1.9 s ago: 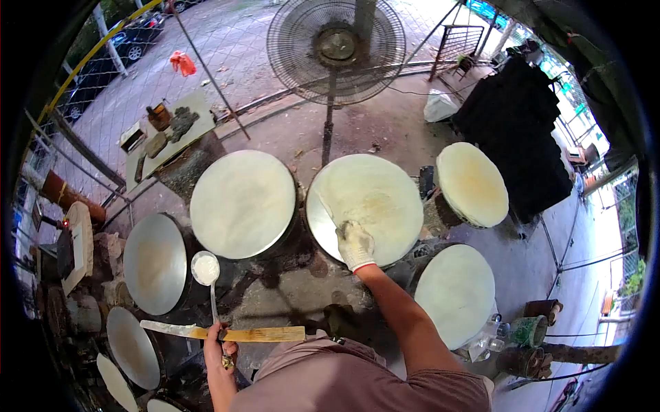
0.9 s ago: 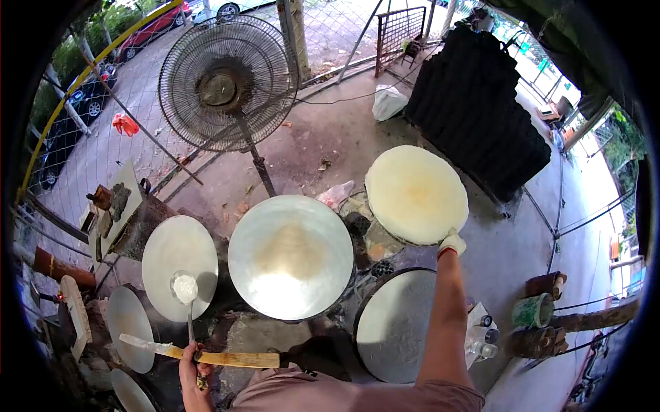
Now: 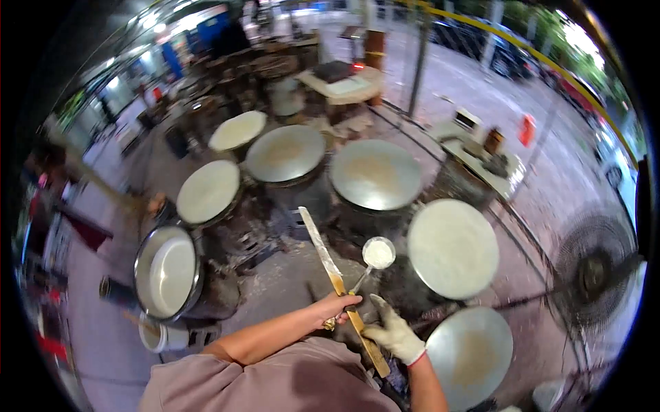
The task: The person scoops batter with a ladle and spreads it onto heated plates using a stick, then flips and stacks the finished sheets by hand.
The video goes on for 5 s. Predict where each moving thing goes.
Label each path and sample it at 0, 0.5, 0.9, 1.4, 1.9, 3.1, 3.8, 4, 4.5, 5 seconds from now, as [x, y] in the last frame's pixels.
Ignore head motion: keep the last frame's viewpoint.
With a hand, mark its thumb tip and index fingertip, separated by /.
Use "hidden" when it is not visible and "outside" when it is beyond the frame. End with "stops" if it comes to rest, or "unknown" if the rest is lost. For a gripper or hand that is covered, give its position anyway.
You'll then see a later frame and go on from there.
long-handled metal ladle: [377, 254] [186, 245] [156, 285] [161, 282] [85, 218] [234, 213] [513, 366] [510, 396] [510, 386] [518, 362]
flat wooden spreading stick: [341, 290] [186, 258] [177, 265] [184, 275] [107, 233] [276, 266] [404, 406] outside [448, 399] [453, 399]
left hand: [362, 299]/[358, 303] [187, 277]/[188, 284] [166, 303]/[166, 305] [170, 301]/[170, 302] [102, 250]/[101, 252] [213, 265]/[209, 264] [423, 379]/[425, 374] [444, 385]/[450, 381] [471, 360]/[478, 357] [485, 328]/[491, 327]
right hand: [368, 329]/[377, 299] [196, 275]/[198, 266] [186, 264]/[192, 261] [185, 275]/[189, 274] [109, 234]/[110, 237] [272, 288]/[280, 278] outside outside [440, 396]/[442, 394] [454, 399]/[454, 394]

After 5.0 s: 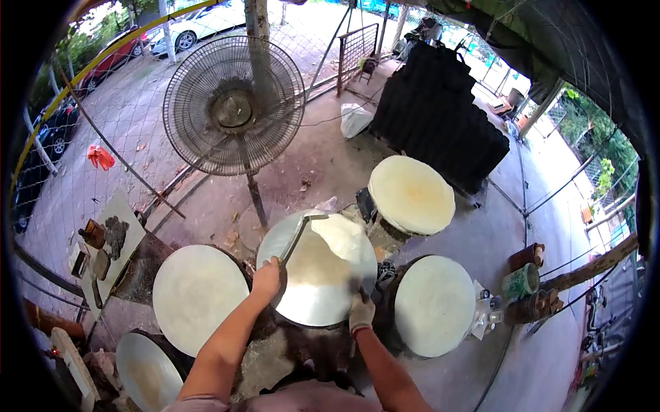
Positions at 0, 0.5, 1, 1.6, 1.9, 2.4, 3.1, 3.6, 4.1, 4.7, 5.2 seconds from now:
long-handled metal ladle: [313, 217] [296, 234] [279, 250] [259, 231] [229, 233] [224, 269] [297, 307] [306, 308] [284, 299] [156, 363] [185, 379]
flat wooden spreading stick: [359, 288] [329, 276] [348, 278] [320, 271] [318, 271] [335, 267] [338, 286] [360, 267] [317, 344] [302, 343] [318, 353]
left hand: [275, 272]/[273, 264] [245, 285]/[252, 266] [227, 301]/[236, 285] [247, 317]/[242, 305] [254, 314]/[254, 314] [270, 339]/[267, 338] [310, 388]/[299, 379] [316, 388]/[306, 379] [282, 393]/[271, 380] outside outside
right hand: [360, 288]/[354, 287] [333, 282]/[331, 279] [338, 281]/[335, 283] [330, 282]/[328, 282] [329, 280]/[324, 282] [347, 267]/[340, 266] [352, 283]/[347, 284] [366, 276]/[361, 275] [325, 355]/[320, 354] [298, 351]/[299, 348] [319, 362]/[318, 362]

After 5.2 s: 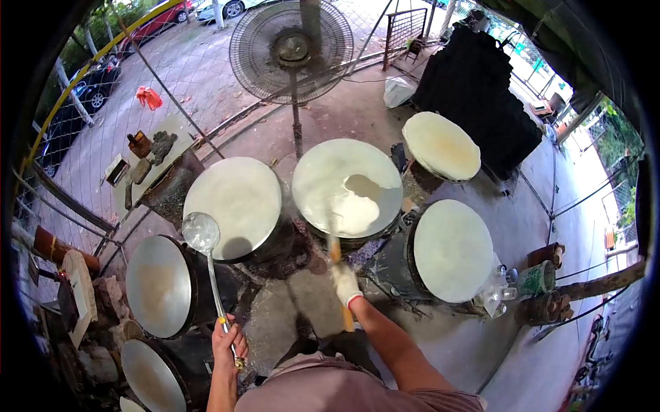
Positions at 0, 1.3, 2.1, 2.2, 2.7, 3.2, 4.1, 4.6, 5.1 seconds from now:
long-handled metal ladle: [201, 233] [307, 213] [339, 220] [342, 224] [339, 198] [359, 181] [209, 306] [107, 269] [125, 247]
flat wooden spreading stick: [336, 257] [394, 223] [381, 205] [384, 196] [386, 206] [386, 238] [372, 231] [194, 272] [164, 276]
left hand: [233, 327]/[232, 318] [318, 308]/[314, 297] [343, 286]/[346, 283] [344, 287]/[347, 286] [348, 265]/[346, 264] [361, 232]/[361, 237] [244, 357]/[246, 359] [142, 326]/[143, 323] [146, 299]/[145, 296]
right hand: [335, 267]/[334, 269] [396, 230]/[394, 223] [387, 212]/[385, 210] [390, 201]/[389, 200] [395, 212]/[390, 212] [389, 245]/[387, 247] [372, 232]/[368, 235] [200, 284]/[200, 272] [167, 284]/[171, 277]

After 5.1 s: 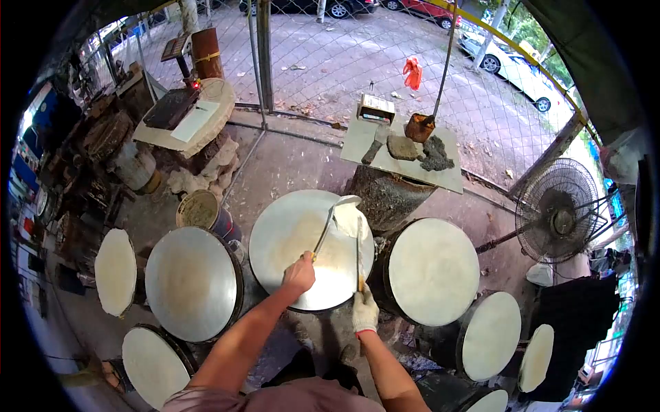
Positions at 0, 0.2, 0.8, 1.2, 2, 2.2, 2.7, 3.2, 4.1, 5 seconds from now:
long-handled metal ladle: [344, 203] [329, 197] [295, 198] [274, 211] [233, 193] [202, 202] [173, 272] [175, 295] [185, 320] [149, 357]
flat wooden spreading stick: [360, 280] [354, 267] [324, 254] [345, 256] [316, 247] [327, 248] [325, 232] [321, 241] [350, 288] [282, 325]
left hand: [309, 266]/[307, 260] [289, 256]/[290, 248] [252, 255]/[257, 237] [226, 262]/[234, 248] [236, 288]/[235, 281] [231, 295]/[231, 291] [233, 341]/[232, 337] [245, 358]/[241, 354] [250, 390]/[247, 384] outside
right hand: [359, 293]/[363, 286] [355, 279]/[356, 272] [327, 264]/[327, 260] [342, 263]/[344, 258] [323, 254]/[323, 251] [337, 254]/[334, 249] [329, 237]/[325, 237] [326, 238]/[330, 243] [359, 291]/[355, 289] [278, 334]/[279, 333]

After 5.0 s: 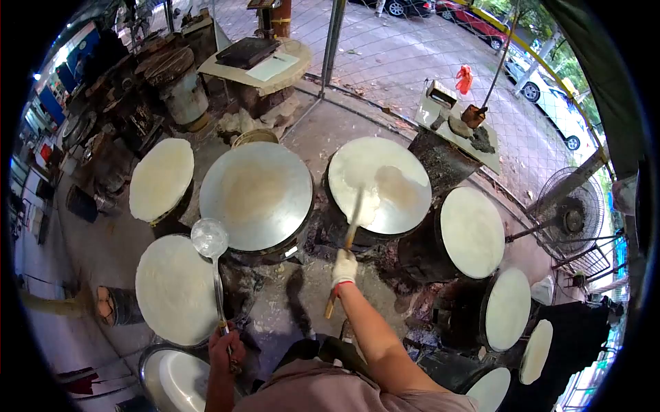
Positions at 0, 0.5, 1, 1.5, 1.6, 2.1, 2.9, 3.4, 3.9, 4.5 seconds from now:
long-handled metal ladle: [209, 239] [225, 239] [300, 233] [399, 208] [402, 206] [388, 194] [356, 198] [375, 199] [391, 213] [378, 191]
flat wooden spreading stick: [348, 243] [382, 249] [384, 264] [436, 232] [431, 229] [438, 193] [424, 236] [417, 207] [423, 201] [431, 230]
left hand: [228, 333]/[231, 324] [244, 340]/[246, 329] [320, 331]/[322, 320] [419, 307]/[413, 296] [422, 303]/[415, 293] [405, 292]/[400, 282] [360, 291]/[358, 283] [376, 284]/[373, 276] [402, 283]/[400, 278] [393, 254]/[389, 256]
right hand: [343, 251]/[341, 252] [377, 251]/[373, 253] [390, 271]/[390, 270] [439, 239]/[436, 240] [434, 238]/[431, 238] [438, 197]/[439, 195] [425, 249]/[424, 243] [423, 211]/[422, 208] [428, 207]/[424, 203] [437, 241]/[431, 242]

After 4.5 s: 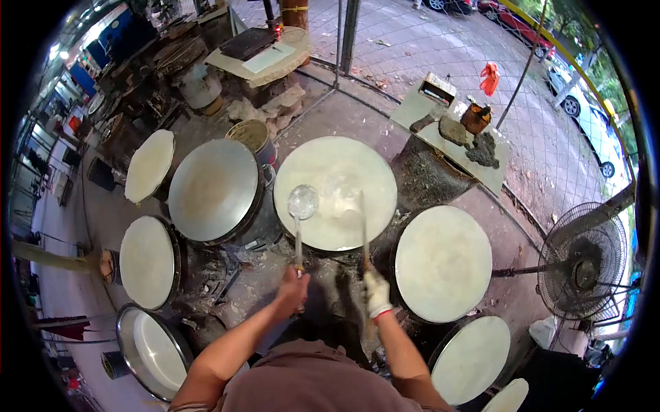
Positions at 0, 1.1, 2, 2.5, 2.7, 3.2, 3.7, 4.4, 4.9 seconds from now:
long-handled metal ladle: [303, 203] [175, 331] [124, 370] [122, 361] [123, 357] [129, 365] [126, 359] [116, 339] [119, 356]
flat wooden spreading stick: [366, 257] [277, 295] [178, 281] [178, 278] [180, 276] [182, 275] [173, 277] [142, 368] [142, 382]
left hand: [306, 275]/[302, 276] [208, 370]/[209, 378] [144, 392]/[146, 396] [141, 384]/[142, 387] [143, 381]/[143, 384] [153, 386]/[154, 390] [147, 382]/[149, 385] [136, 364]/[141, 365] [136, 380]/[139, 381]
right hand: [367, 273]/[364, 270] [288, 304]/[285, 297] [175, 290]/[175, 281] [174, 290]/[172, 282] [173, 287]/[176, 280] [177, 289]/[179, 274] [171, 291]/[173, 282] [142, 309]/[142, 303] [164, 239]/[173, 235]

